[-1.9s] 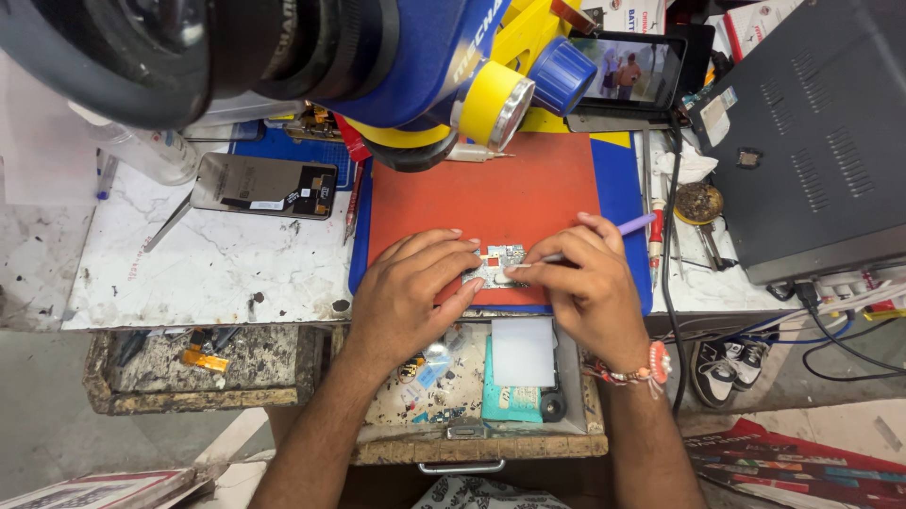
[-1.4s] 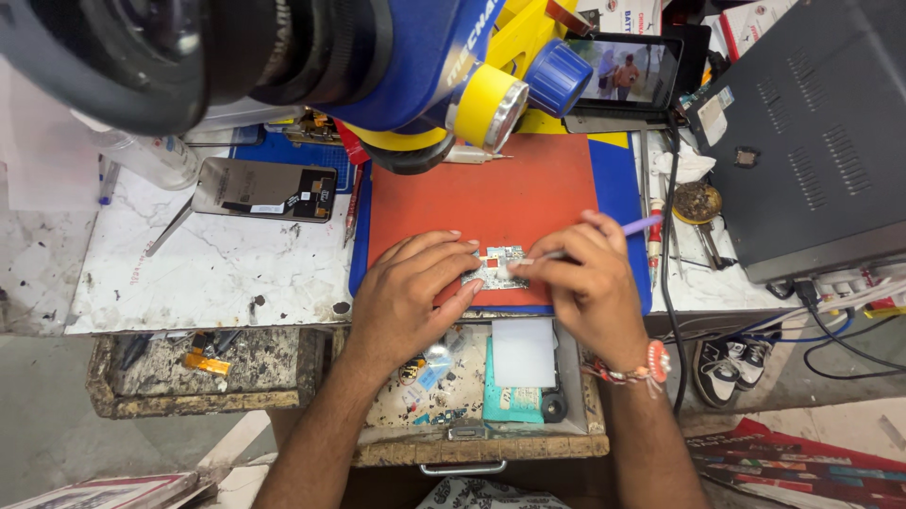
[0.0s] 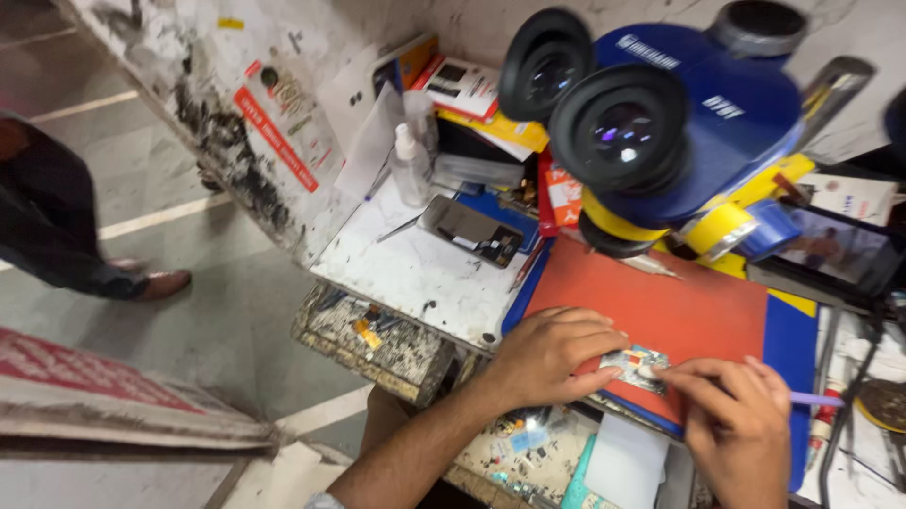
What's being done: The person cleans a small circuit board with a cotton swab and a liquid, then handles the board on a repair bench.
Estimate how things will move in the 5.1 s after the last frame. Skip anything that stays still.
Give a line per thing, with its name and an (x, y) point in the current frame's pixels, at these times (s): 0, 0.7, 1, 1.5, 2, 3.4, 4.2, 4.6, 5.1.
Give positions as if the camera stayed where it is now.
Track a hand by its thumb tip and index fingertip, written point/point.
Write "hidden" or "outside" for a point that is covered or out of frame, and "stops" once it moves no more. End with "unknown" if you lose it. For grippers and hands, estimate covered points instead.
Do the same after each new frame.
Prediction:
purple and white toothbrush: (736, 385) (742, 386) (755, 392) (730, 391) (719, 383) stops
small circuit board: (636, 368) (645, 368) (648, 368) (646, 367) (647, 361) (654, 356) (639, 359) (620, 353) (626, 351)
left hand: (615, 374)/(620, 342) (622, 374)/(629, 348) (625, 376)/(630, 349) (626, 374)/(633, 347) (623, 368)/(631, 342) (629, 363)/(639, 336) (609, 360)/(622, 339) (593, 352)/(604, 336) (604, 357)/(614, 334)

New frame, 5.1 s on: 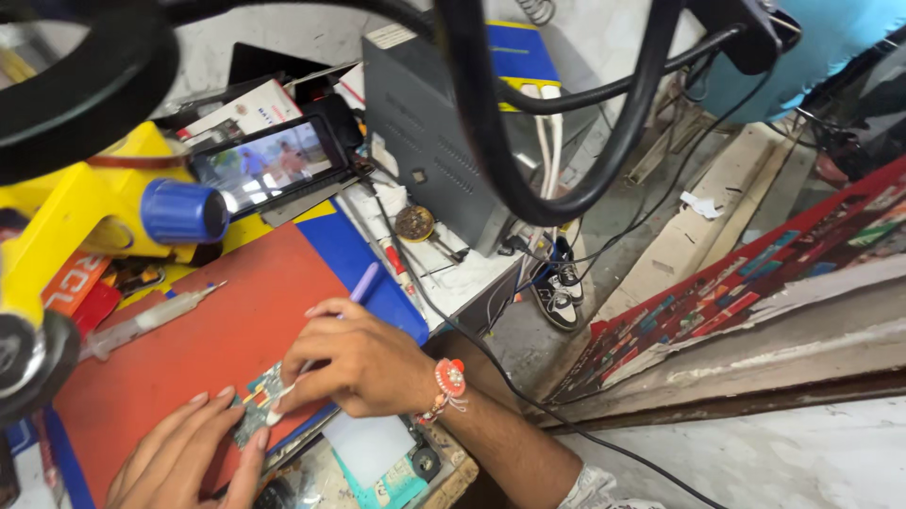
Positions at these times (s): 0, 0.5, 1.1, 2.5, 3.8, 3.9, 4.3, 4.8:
small circuit board: (260, 404) (259, 403) (257, 402) (239, 439) (264, 420) stops
left hand: (252, 434)/(231, 411) (268, 445)/(226, 396) (260, 436)/(223, 403) (257, 464)/(193, 439) (286, 456)/(226, 427) stops
right hand: (321, 387)/(281, 414) (325, 386)/(281, 405) (306, 374)/(267, 398) (303, 376)/(268, 410) (315, 374)/(281, 406) (319, 372)/(285, 404) (324, 372)/(294, 406) (320, 377)/(291, 412)

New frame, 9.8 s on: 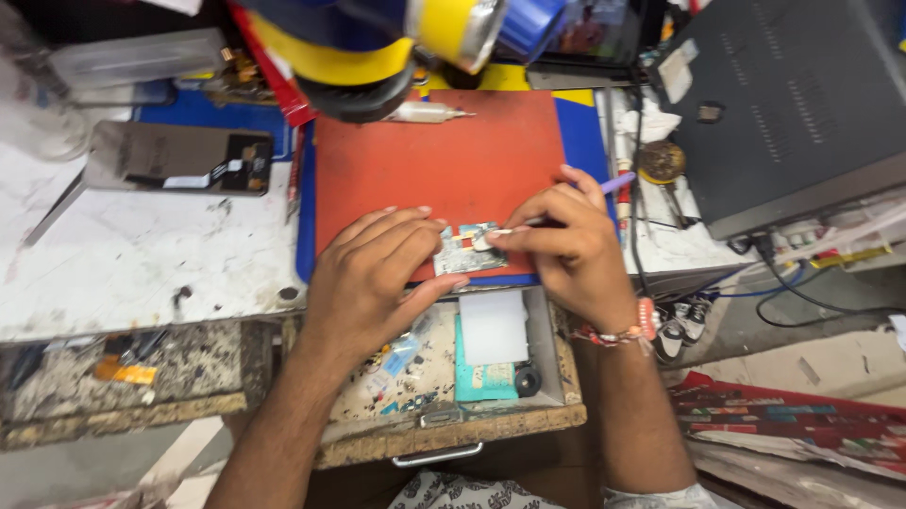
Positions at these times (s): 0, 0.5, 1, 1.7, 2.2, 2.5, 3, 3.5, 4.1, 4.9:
purple and white toothbrush: (538, 221) (537, 220) (537, 227) (533, 223) (533, 226) (529, 234) (529, 233) (545, 249) (533, 278) (509, 317)
right hand: (523, 239)/(492, 251) (520, 240)/(490, 251) (512, 248)/(487, 263) (515, 239)/(486, 251) (517, 242)/(484, 252) (521, 240)/(487, 250) (515, 238)/(484, 250) (540, 273)/(496, 234) (545, 311)/(499, 246) (498, 311)/(500, 248)

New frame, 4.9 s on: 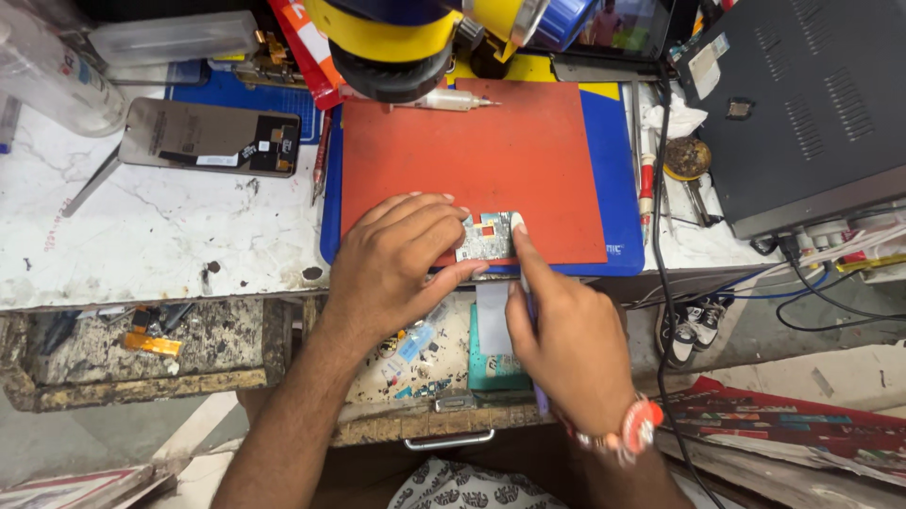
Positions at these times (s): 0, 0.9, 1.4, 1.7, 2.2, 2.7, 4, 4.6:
purple and white toothbrush: (529, 304) (509, 305) (520, 302) (528, 303) (536, 305) (548, 282) (518, 198) (540, 201)
small circuit board: (486, 238) (487, 238) (492, 238) (491, 237) (487, 235) (494, 237) (463, 237) (476, 240)
left hand: (484, 272)/(451, 242) (476, 272)/(448, 245) (473, 271)/(448, 247) (472, 274)/(444, 248) (479, 272)/(446, 245) (486, 272)/(469, 226) (456, 261)/(439, 217) (466, 266)/(433, 247)
right hand: (518, 298)/(522, 234) (497, 306)/(488, 236) (513, 309)/(480, 237) (540, 333)/(484, 247) (539, 317)/(509, 253) (547, 311)/(524, 258) (516, 231)/(476, 202) (547, 221)/(508, 234)

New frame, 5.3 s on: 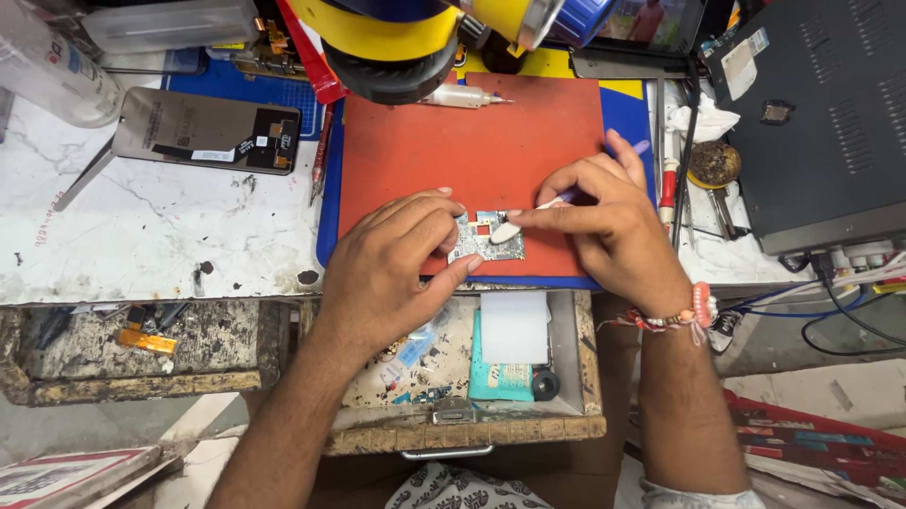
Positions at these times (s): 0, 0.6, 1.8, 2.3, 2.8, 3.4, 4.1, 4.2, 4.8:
purple and white toothbrush: (563, 198) (572, 190) (578, 174) (570, 180) (572, 181) (581, 170) (581, 174) (578, 174) (576, 180)
small circuit board: (487, 238) (492, 226) (501, 198) (501, 200) (502, 200) (506, 198) (508, 207) stops
left hand: (474, 263)/(434, 256) (482, 253)/(461, 214) (472, 244)/(516, 169) (476, 243)/(509, 174) (478, 242)/(509, 172) (463, 235)/(522, 168) (469, 251)/(518, 179) (475, 260)/(517, 180) (465, 259)/(518, 181)
right hand: (566, 220)/(515, 224) (578, 216)/(520, 213) (563, 197)/(523, 185) (567, 202)/(526, 196) (560, 203)/(523, 203) (571, 200)/(528, 192) (570, 203)/(525, 191) (569, 202)/(523, 191) (569, 205)/(526, 201)

